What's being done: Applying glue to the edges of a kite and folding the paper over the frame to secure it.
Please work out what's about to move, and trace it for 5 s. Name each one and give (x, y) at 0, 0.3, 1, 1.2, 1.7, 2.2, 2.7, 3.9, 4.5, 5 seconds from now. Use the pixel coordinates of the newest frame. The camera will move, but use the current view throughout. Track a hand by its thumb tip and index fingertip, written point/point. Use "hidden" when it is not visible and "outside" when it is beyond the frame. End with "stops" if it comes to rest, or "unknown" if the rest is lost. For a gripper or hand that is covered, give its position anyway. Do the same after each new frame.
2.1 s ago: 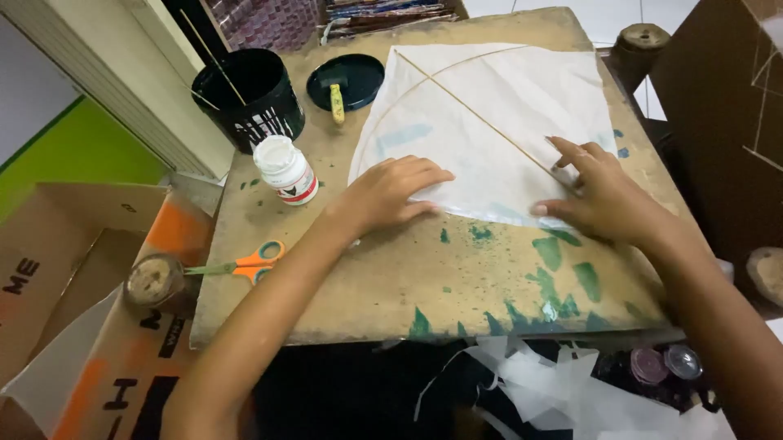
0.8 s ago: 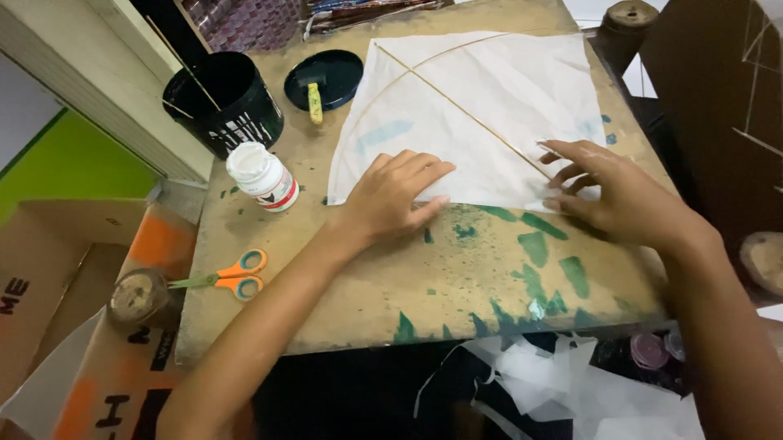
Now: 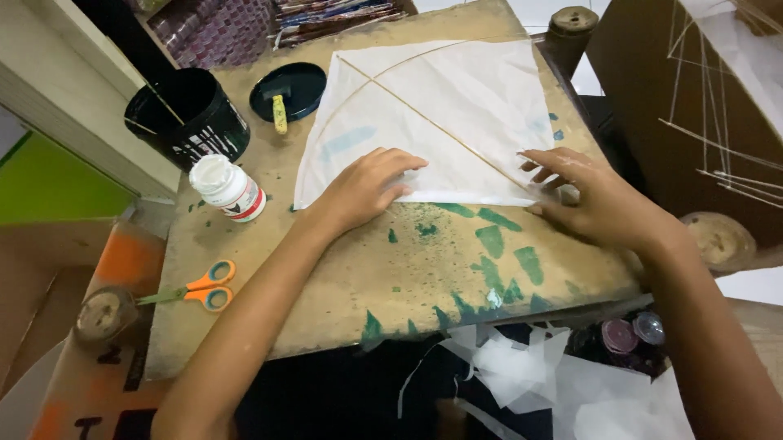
white paper kite with bamboo frame: (431, 122) (430, 123) (429, 124) (431, 124) (432, 124) (423, 129) (423, 126) (413, 121) (416, 123) (420, 119)
left hand: (406, 190)/(424, 166) (415, 178)/(431, 155) (456, 188)/(472, 165) (454, 184)/(472, 159) (417, 163)/(426, 139) (382, 141)/(391, 112) (342, 162)/(353, 136) (308, 205)/(325, 173) (341, 197)/(340, 166) (304, 181)/(314, 152)
right hand: (537, 209)/(520, 158) (554, 199)/(533, 156) (550, 208)/(536, 155) (548, 210)/(535, 156) (546, 199)/(529, 161) (532, 210)/(517, 173) (542, 210)/(535, 165) (379, 196)/(364, 152) (372, 199)/(364, 149) (395, 199)/(383, 139)

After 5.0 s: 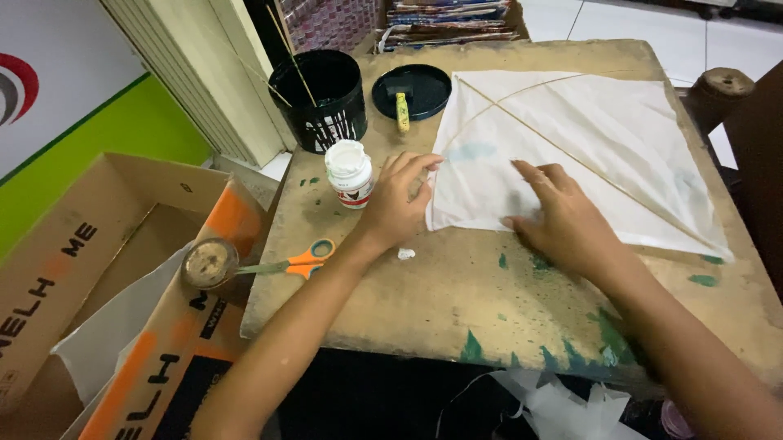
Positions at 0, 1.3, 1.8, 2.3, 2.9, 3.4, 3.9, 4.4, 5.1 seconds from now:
white paper kite with bamboo frame: (569, 153) (582, 160) (583, 166) stops
left hand: (426, 184)/(444, 159) (466, 217)/(456, 182) (464, 222)/(473, 205) (474, 227)/(481, 188) (437, 207)/(459, 193) (454, 216)/(472, 198) (460, 217)/(476, 203) (460, 219)/(478, 207) (448, 203)/(466, 190)
right hand: (513, 225)/(518, 162) (519, 237)/(507, 189) (523, 242)/(506, 184) (522, 224)/(519, 167) (528, 224)/(524, 169) (527, 227)/(524, 172) (531, 224)/(529, 169) stops

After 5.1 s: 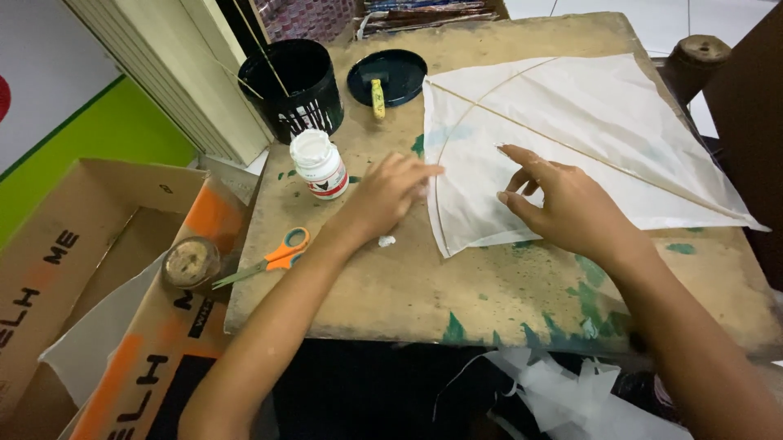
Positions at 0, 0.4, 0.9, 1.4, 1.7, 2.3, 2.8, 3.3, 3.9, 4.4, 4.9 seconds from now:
left hand: (426, 189)/(444, 174) (432, 188)/(432, 159) (412, 184)/(422, 160) (416, 188)/(423, 166) (420, 187)/(427, 169) (450, 217)/(458, 198) (458, 227)/(468, 197) (460, 227)/(477, 199) (470, 231)/(485, 202) (474, 225)/(487, 204) (479, 226)/(485, 203)
right hand: (511, 202)/(507, 149) (502, 215)/(490, 163) (497, 249)/(461, 201) (502, 249)/(465, 199) (540, 255)/(501, 203) (506, 230)/(486, 174) (513, 220)/(496, 165) (508, 291)/(496, 227) (506, 290)/(501, 233) (519, 308)/(517, 240) (545, 331)/(540, 268)

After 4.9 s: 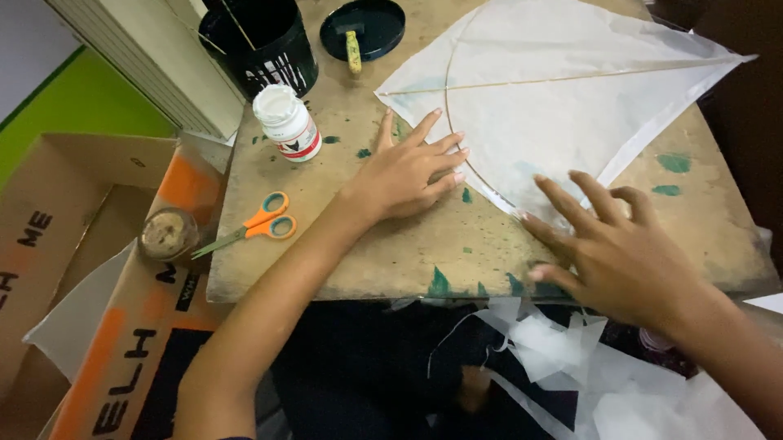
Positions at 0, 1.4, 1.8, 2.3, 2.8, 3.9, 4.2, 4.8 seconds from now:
left hand: (461, 176)/(468, 154) (465, 181)/(466, 155) (468, 179)/(468, 152) (473, 199)/(496, 158) (476, 170)/(492, 154) (510, 176)/(511, 129) (528, 190)/(520, 110) (518, 175)/(508, 98)
right hand: (530, 277)/(524, 215) (530, 262)/(508, 207) (589, 262)/(565, 218) (570, 239)/(562, 193) (562, 232)/(556, 185) (547, 223)/(566, 162) (548, 220)/(573, 152) (556, 209)/(571, 157)

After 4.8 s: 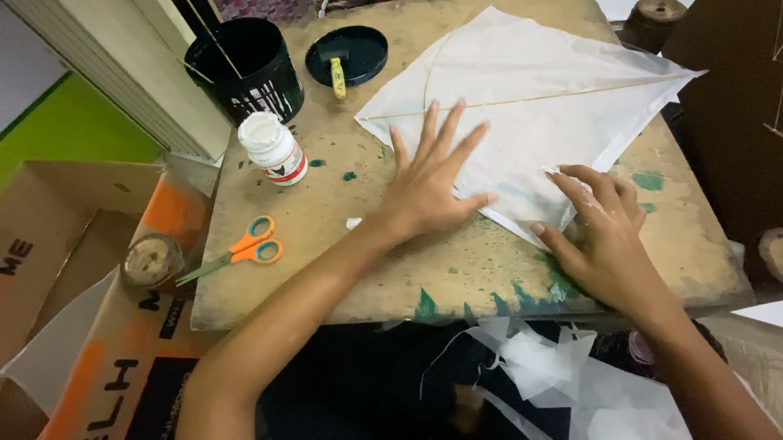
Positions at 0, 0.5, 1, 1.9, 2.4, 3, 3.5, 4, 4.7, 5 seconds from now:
white glue jar with red label: (273, 149) (273, 149) (273, 149) (280, 146) (347, 160) (349, 172) (343, 168) (335, 163) stops
left hand: (498, 197)/(486, 123) (415, 152)/(407, 108) (292, 141)/(288, 109) (305, 171)/(282, 117) (342, 176)/(353, 144) (344, 179)/(358, 156) (342, 186)/(349, 147) (329, 184)/(331, 139) stops
right hand: (536, 229)/(548, 179) (540, 220)/(548, 170) (349, 139)/(345, 81) (328, 161)/(309, 124) (406, 213)/(380, 179) (391, 216)/(376, 199) (393, 213)/(363, 181) (396, 198)/(369, 171) (383, 209)/(363, 168) (391, 206)/(367, 164)

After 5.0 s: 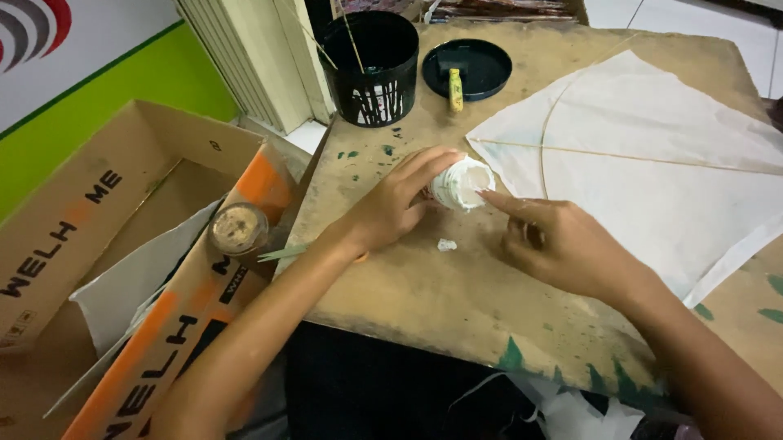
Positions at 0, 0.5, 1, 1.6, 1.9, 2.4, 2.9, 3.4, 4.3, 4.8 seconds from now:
white glue jar with red label: (460, 182) (453, 177) (452, 176) (450, 172) (452, 175) (461, 189) (461, 188) (449, 175) (430, 161) (430, 161)
left hand: (437, 201)/(460, 159) (438, 191)/(452, 148) (435, 197)/(447, 149) (437, 195)/(446, 143) (434, 196)/(449, 146) (451, 210)/(463, 155) (451, 212)/(461, 161) (447, 208)/(444, 145) (545, 162)/(507, 183) (554, 200)/(558, 187)
right hand: (503, 245)/(486, 193) (512, 232)/(487, 188) (511, 234)/(488, 182) (515, 216)/(495, 191) (499, 228)/(488, 185) (501, 245)/(485, 194) (501, 240)/(487, 207) (507, 237)/(488, 191) (604, 234)/(585, 208) (595, 235)/(577, 216)

